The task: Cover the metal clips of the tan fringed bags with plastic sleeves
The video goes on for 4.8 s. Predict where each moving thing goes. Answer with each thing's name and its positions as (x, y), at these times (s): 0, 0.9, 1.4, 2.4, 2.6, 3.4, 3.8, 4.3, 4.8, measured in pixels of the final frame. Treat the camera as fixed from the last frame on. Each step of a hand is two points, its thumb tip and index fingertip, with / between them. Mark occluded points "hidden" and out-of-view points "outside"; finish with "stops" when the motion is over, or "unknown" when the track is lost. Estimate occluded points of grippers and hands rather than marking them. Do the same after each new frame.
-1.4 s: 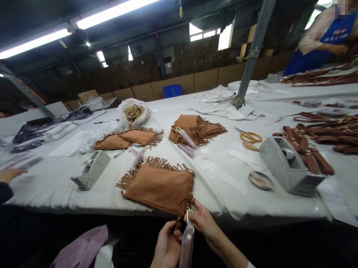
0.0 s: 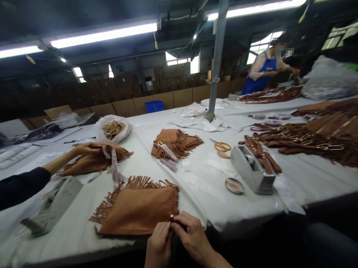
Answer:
small clear plastic sleeve: hidden hidden hidden (189, 186) (185, 186) (177, 201) (174, 224) (171, 258) (167, 255)
left hand: (171, 232)/(177, 224) (177, 219)/(179, 210) (173, 205)/(174, 204) (174, 208)/(177, 210) (176, 209)/(179, 212) (175, 210)/(177, 212) (162, 224)/(158, 221) (166, 246)/(168, 262) (171, 249)/(171, 245)
right hand: (173, 222)/(171, 229) (234, 177)/(237, 182) unknown

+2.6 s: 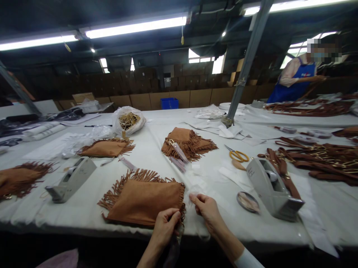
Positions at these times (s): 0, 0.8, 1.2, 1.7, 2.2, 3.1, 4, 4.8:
small clear plastic sleeve: (194, 191) (184, 204) (178, 227) (170, 260) (166, 255) (167, 253) (163, 243) (157, 257)
left hand: (182, 212)/(184, 215) (181, 212)/(182, 215) (166, 223)/(162, 219) (167, 246)/(166, 262) (172, 250)/(171, 246) (167, 229)/(168, 239) (164, 244)/(167, 240) (153, 265)/(154, 253)
right hand: (190, 194)/(195, 203) (182, 204)/(186, 212) (176, 224)/(172, 225) (184, 233)/(173, 220) (181, 233)/(170, 231) (167, 233)/(173, 251) (164, 237)/(167, 251) (161, 233)/(165, 247)

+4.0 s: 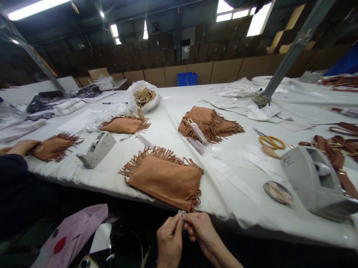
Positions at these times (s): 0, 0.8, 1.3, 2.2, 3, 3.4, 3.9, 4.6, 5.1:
small clear plastic sleeve: (181, 217) (176, 228) (182, 219) (179, 230) (180, 228) (178, 222) (177, 222) (176, 224) (176, 233)
left hand: (183, 219)/(185, 215) (173, 234)/(173, 223) (187, 213)/(186, 226) (179, 220)/(181, 228) (183, 221)/(183, 235) (180, 219)/(183, 232) (183, 221)/(183, 231) (177, 213)/(179, 222) (179, 218)/(179, 226)

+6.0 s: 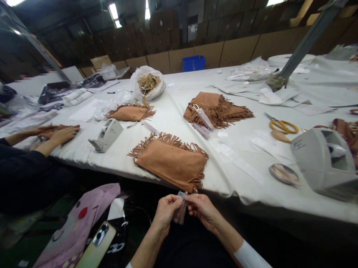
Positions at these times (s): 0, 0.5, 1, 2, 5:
small clear plastic sleeve: (181, 208) (180, 207) (181, 203) (180, 211) (186, 203)
left hand: (183, 198)/(181, 202) (183, 196)/(182, 200) (181, 206)/(185, 197) (173, 208)/(181, 217) (187, 200)/(185, 209)
right hand: (184, 196)/(186, 202) (183, 196)/(185, 202) (183, 197)/(184, 201) (182, 195)/(185, 200) (304, 213)/(300, 218)

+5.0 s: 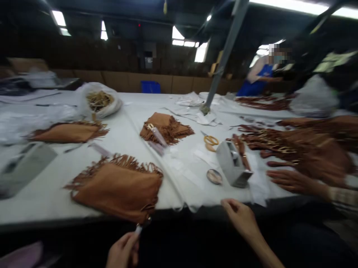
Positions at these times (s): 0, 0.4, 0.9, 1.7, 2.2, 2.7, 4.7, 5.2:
tan fringed bag: (119, 191) (126, 189) (126, 188) (125, 191) (125, 190) (124, 190) (83, 125) (90, 127)
left hand: (138, 229)/(136, 241) (137, 230)/(139, 236) (136, 229)/(139, 237) (137, 227)/(138, 231) (134, 226)/(135, 230) (135, 230)/(138, 238) (101, 121)/(104, 126) unknown
right hand: (222, 203)/(221, 208) (138, 228)/(142, 238) (135, 228)/(140, 233) (136, 225)/(142, 235) (146, 219)/(150, 235) (137, 227)/(136, 241) unknown

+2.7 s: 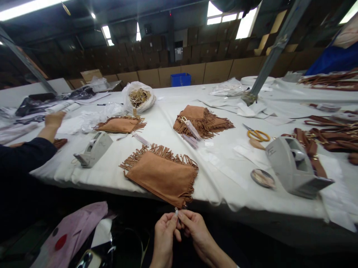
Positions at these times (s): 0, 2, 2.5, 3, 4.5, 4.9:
tan fringed bag: (161, 177) (129, 120) (134, 121) stops
tan fringed bag: (194, 115) (194, 115) (194, 115) hidden (185, 153) (181, 152)
left hand: (177, 213)/(178, 220) (145, 116)/(146, 120) unknown

